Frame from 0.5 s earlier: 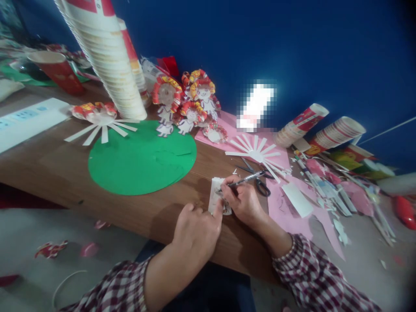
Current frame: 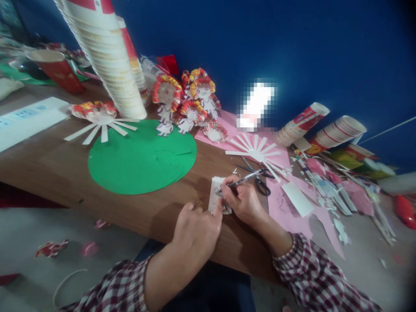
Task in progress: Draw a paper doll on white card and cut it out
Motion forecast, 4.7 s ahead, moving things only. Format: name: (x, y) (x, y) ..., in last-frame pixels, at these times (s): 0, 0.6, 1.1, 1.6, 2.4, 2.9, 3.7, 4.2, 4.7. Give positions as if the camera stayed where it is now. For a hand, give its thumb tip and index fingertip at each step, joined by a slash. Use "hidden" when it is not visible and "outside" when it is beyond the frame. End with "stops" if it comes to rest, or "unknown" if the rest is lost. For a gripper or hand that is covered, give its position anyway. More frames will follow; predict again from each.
black and clear pen: (240, 181) (241, 181) (240, 182) (239, 183) (237, 184) (239, 183) (280, 184) (267, 247) (257, 262)
small white card: (218, 195) (218, 195) (217, 195) (217, 194) (216, 194) (218, 195) (222, 197) (223, 206) (221, 202)
left hand: (211, 216)/(220, 200) (211, 217)/(219, 200) (211, 217)/(219, 201) (211, 217)/(219, 201) (211, 217)/(217, 206) (212, 216)/(219, 201) (214, 211)/(216, 206) (218, 204)/(217, 207) (218, 196)/(223, 197)
right hand: (223, 186)/(223, 190) (222, 187)/(222, 192) (222, 189)/(221, 193) (221, 190)/(221, 195) (219, 193)/(219, 199) (223, 188)/(223, 192) (267, 181)/(263, 184) (239, 239)/(234, 231) (230, 249)/(225, 240)

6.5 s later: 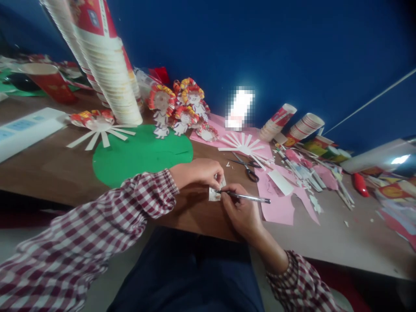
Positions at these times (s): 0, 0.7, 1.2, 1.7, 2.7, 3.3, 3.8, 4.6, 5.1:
black and clear pen: (244, 197) (239, 192) (238, 192) (239, 193) (237, 192) (238, 193) (244, 192) (244, 213) (236, 214)
right hand: (224, 193)/(221, 192) (221, 190)/(219, 189) (220, 190)/(217, 188) (220, 191)/(217, 189) (220, 191)/(218, 191) (221, 192)/(218, 192) (224, 191)/(222, 191) (235, 200)/(226, 194) (229, 205)/(222, 200)

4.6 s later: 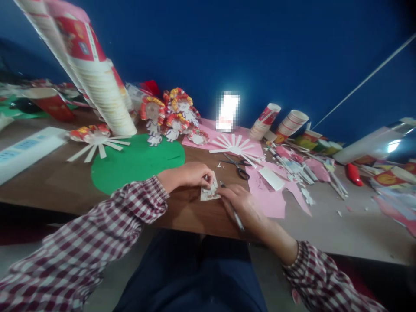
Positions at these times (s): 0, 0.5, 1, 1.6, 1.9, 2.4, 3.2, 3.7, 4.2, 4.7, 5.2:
left hand: (209, 188)/(210, 187) (210, 187)/(210, 187) (208, 187)/(208, 187) (209, 187)/(208, 187) (209, 187)/(209, 187) (212, 187)/(209, 187) (211, 187)/(208, 186) (212, 188)/(208, 186) (212, 187)/(208, 186) (206, 177)/(205, 179) (210, 208)/(212, 191)

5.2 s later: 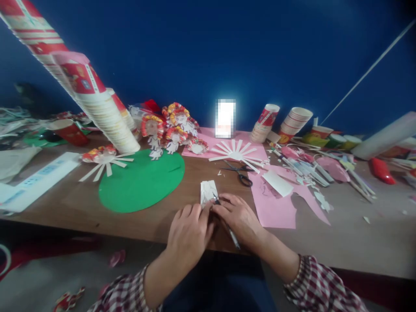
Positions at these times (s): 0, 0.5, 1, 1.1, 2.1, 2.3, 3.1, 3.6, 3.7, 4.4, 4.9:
black and clear pen: (227, 224) (228, 224) (227, 223) (227, 223) (238, 226) (235, 187) (222, 182) stops
right hand: (218, 214)/(212, 208) (218, 214)/(212, 208) (218, 214)/(211, 209) (218, 215)/(211, 208) (230, 212)/(215, 202) (219, 194)/(214, 193) (209, 190)/(209, 193) (209, 191)/(208, 194) stops

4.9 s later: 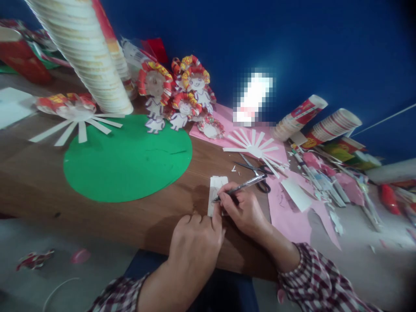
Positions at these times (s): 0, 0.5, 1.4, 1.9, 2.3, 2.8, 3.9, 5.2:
black and clear pen: (240, 187) (242, 186) (241, 186) (240, 187) (240, 187) (240, 186) (247, 183) (254, 189)
right hand: (222, 195)/(219, 198) (224, 192)/(221, 195) (224, 193)/(221, 195) (222, 194)/(220, 197) (222, 195)/(219, 199) (221, 196)/(219, 200) (231, 184)/(227, 186) (234, 187)/(229, 180)

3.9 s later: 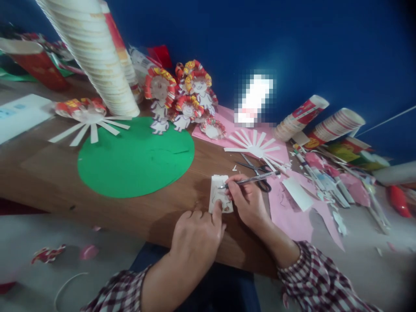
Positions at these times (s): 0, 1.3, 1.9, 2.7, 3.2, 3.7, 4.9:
black and clear pen: (247, 181) (254, 187) (247, 195) (243, 197) (243, 197) (278, 180) (247, 185)
right hand: (231, 182)/(227, 184) (234, 184)/(229, 178) (229, 188)/(220, 181) (225, 190)/(218, 182) (225, 190)/(218, 182) (259, 170)/(254, 163) (225, 187)/(224, 188)

